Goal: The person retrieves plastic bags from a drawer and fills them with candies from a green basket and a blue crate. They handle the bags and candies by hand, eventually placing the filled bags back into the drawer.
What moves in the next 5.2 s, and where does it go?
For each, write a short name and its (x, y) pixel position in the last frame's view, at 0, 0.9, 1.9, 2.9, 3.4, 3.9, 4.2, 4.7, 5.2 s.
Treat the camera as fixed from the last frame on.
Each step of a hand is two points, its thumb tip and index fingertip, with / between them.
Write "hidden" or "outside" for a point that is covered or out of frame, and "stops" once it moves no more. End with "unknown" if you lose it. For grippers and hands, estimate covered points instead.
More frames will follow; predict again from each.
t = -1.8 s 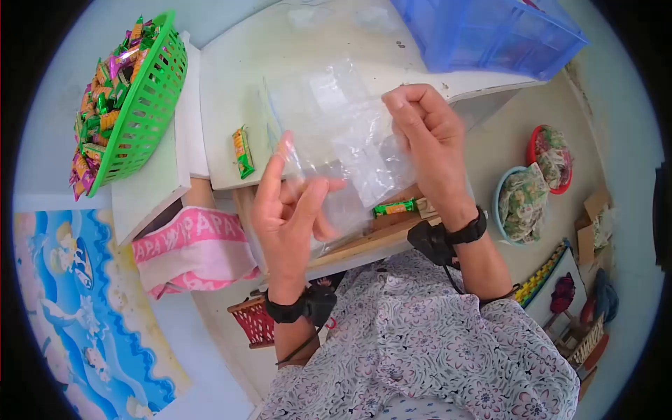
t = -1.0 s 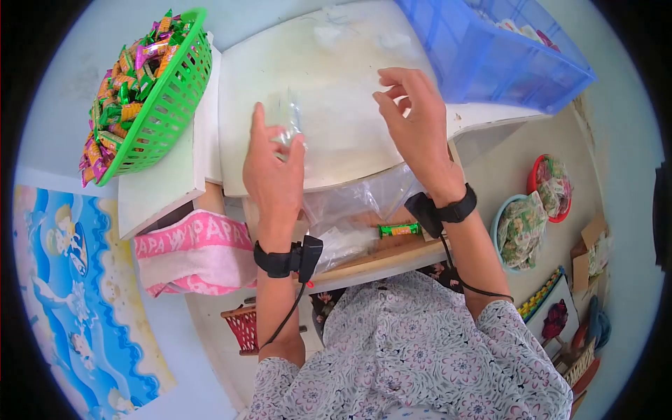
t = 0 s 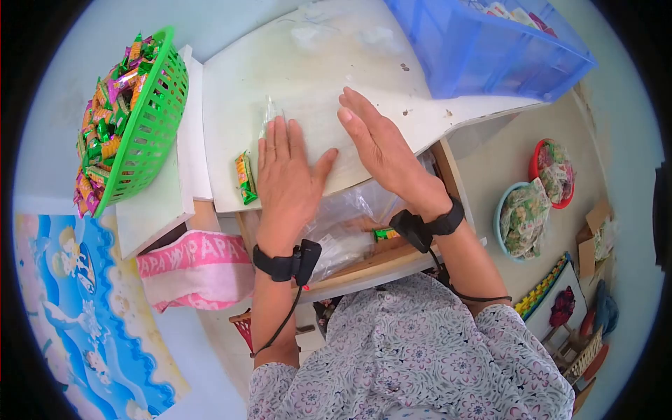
clear zip bag: (378, 38) (369, 37) (347, 161) (350, 198) (355, 217) (352, 208) (351, 218) (355, 221) (332, 221)
right hand: (347, 114)/(350, 94) (378, 60)/(381, 51) (373, 202)/(384, 195) (376, 189)/(377, 186) (376, 203)/(390, 198) (379, 187)/(380, 170) (389, 182)/(392, 172) (369, 208)/(370, 177) (372, 205)/(375, 200)

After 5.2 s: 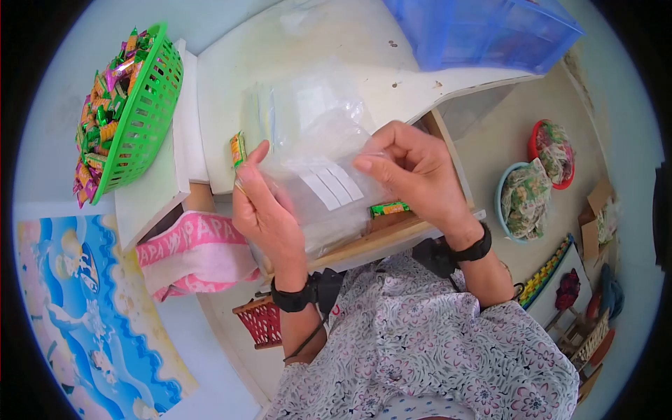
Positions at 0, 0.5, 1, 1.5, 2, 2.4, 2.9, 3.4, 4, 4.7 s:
clear zip bag: (323, 189) (321, 176) (306, 110) (311, 108) stops
clear zip bag: (296, 20) (296, 20) (296, 20) (296, 20) (296, 20) (296, 20) (300, 18) (307, 10) (360, 148) (367, 176)
left hand: (244, 166)/(266, 146) (261, 168)/(252, 146) (262, 121)/(224, 97) (309, 118)/(291, 75) (333, 135)/(288, 103) (324, 109)/(288, 73) (316, 26)/(297, 12) (290, 7)/(304, 4) (362, 163)/(364, 143) (332, 179)/(334, 167)
right hand: (360, 165)/(364, 163) (365, 158)/(370, 162) (349, 112)/(367, 107) (300, 99)/(300, 70) (327, 100)/(328, 81) (398, 71)/(378, 68) (458, 107)/(439, 102) (445, 104)/(426, 97) (395, 115)/(397, 119) (390, 122)/(392, 113)

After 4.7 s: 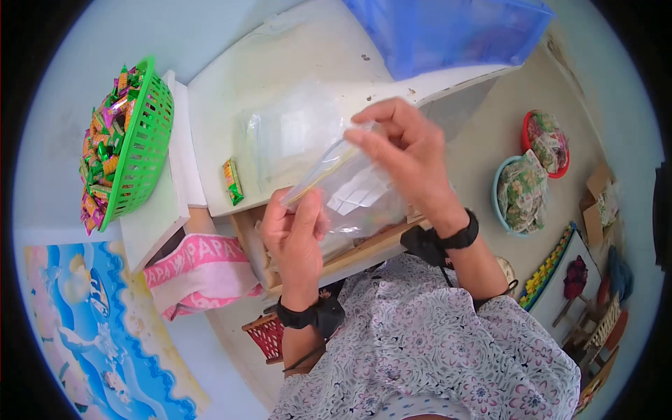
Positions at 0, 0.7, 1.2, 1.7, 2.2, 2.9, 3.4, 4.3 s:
clear zip bag: (346, 189) (301, 161) (308, 167) (292, 158) (288, 130) (293, 125) stops
left hand: (310, 196)/(312, 184) (307, 188)/(297, 171) (308, 204)/(302, 179) (249, 190)/(241, 180) (253, 164)/(226, 153) (301, 144)/(274, 117) (293, 135)/(267, 112) (287, 37)/(279, 25)
right hand: (357, 138)/(360, 129) (350, 144)/(356, 147) (354, 158)/(357, 158) (324, 147)/(327, 108) (301, 96)/(305, 70) (295, 154)/(297, 109) (324, 112)/(312, 82) (338, 102)/(327, 68)

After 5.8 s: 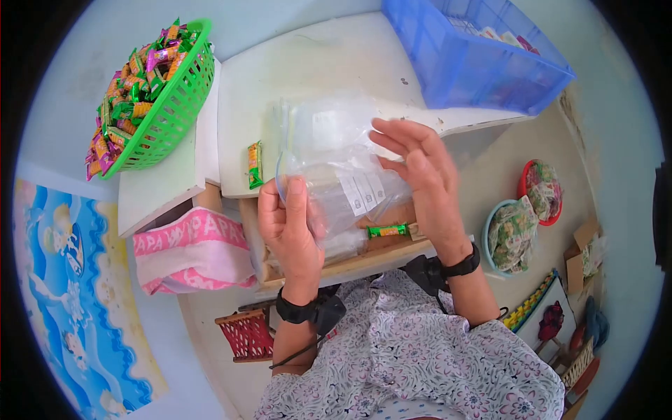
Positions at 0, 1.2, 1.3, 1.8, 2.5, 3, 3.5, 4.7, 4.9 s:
clear zip bag: (341, 189) (339, 191) (326, 186) (342, 205) (331, 127) (323, 129) stops
left hand: (291, 181)/(297, 184) (282, 191)/(300, 190) (277, 197)/(296, 192) (292, 205)/(295, 190) (295, 121)/(278, 97) (336, 144)/(324, 114) (328, 151)/(301, 122) (328, 98)/(305, 61) (328, 66)/(313, 43)
right hand: (399, 145)/(395, 138) (419, 140)/(412, 128) (396, 153)/(395, 130) (363, 190)/(367, 184) (357, 111)/(371, 122) (317, 153)/(322, 108) (333, 150)/(342, 112) (364, 123)/(367, 91) (367, 122)/(374, 89)

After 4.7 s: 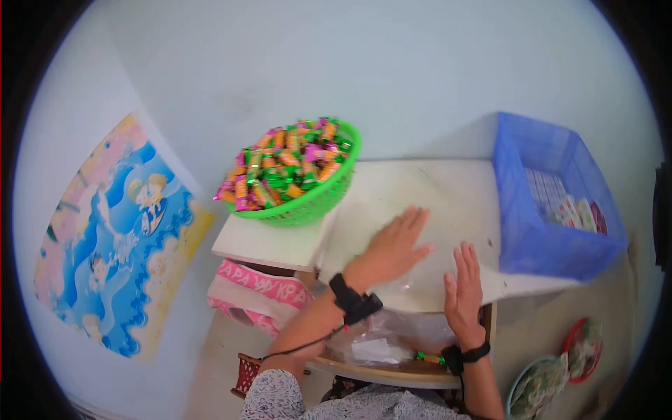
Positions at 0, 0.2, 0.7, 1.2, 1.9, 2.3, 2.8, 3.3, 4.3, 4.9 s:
clear zip bag: hidden hidden (434, 171) (441, 159) (435, 297) (418, 310) (413, 327) (413, 329) (407, 277) (407, 277)
left hand: (429, 247)/(422, 210) (437, 217)/(432, 189) (449, 191)/(447, 167) (447, 161)/(443, 163) (436, 311)/(436, 296) (388, 302)/(390, 302) (402, 304)/(404, 307) (388, 302)/(395, 305) (417, 277)/(422, 250) (410, 293)/(410, 268)
right hand: (447, 276)/(458, 250) (449, 275)/(463, 250) (449, 276)/(466, 248) (450, 275)/(464, 251) (447, 303)/(447, 300) (471, 313)/(469, 309) (464, 311)/(462, 312) (456, 314)/(455, 320) (414, 269)/(433, 241) (417, 302)/(429, 283)

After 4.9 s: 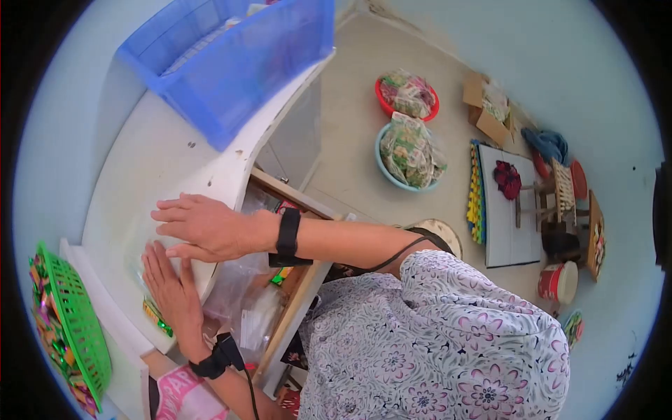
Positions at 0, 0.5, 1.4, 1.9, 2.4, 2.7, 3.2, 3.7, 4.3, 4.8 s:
green and white snack packets: (234, 37) (234, 37) (253, 59) (246, 63) outside (430, 91) (423, 122) (411, 132) stops
blue plastic crate: (233, 58) (233, 58) (217, 51) (219, 50) (224, 68) (209, 84) (199, 83) (199, 79) (214, 72) (215, 57)
left hand: (182, 259)/(154, 244) (181, 175)/(139, 135) (198, 108)/(191, 84) (198, 111)/(191, 85) (189, 105)/(178, 88) (169, 116)/(158, 105) (169, 93)/(140, 97) (166, 81)/(135, 89) (181, 94)/(176, 65) (209, 95)/(205, 62)
right hand: (175, 259)/(164, 230) (249, 180)/(236, 164) (256, 40)/(274, 23) (234, 61)/(245, 49) outside (442, 89)/(441, 92) (431, 123)/(433, 129) (412, 133)/(410, 138) (427, 86)/(419, 90) outside

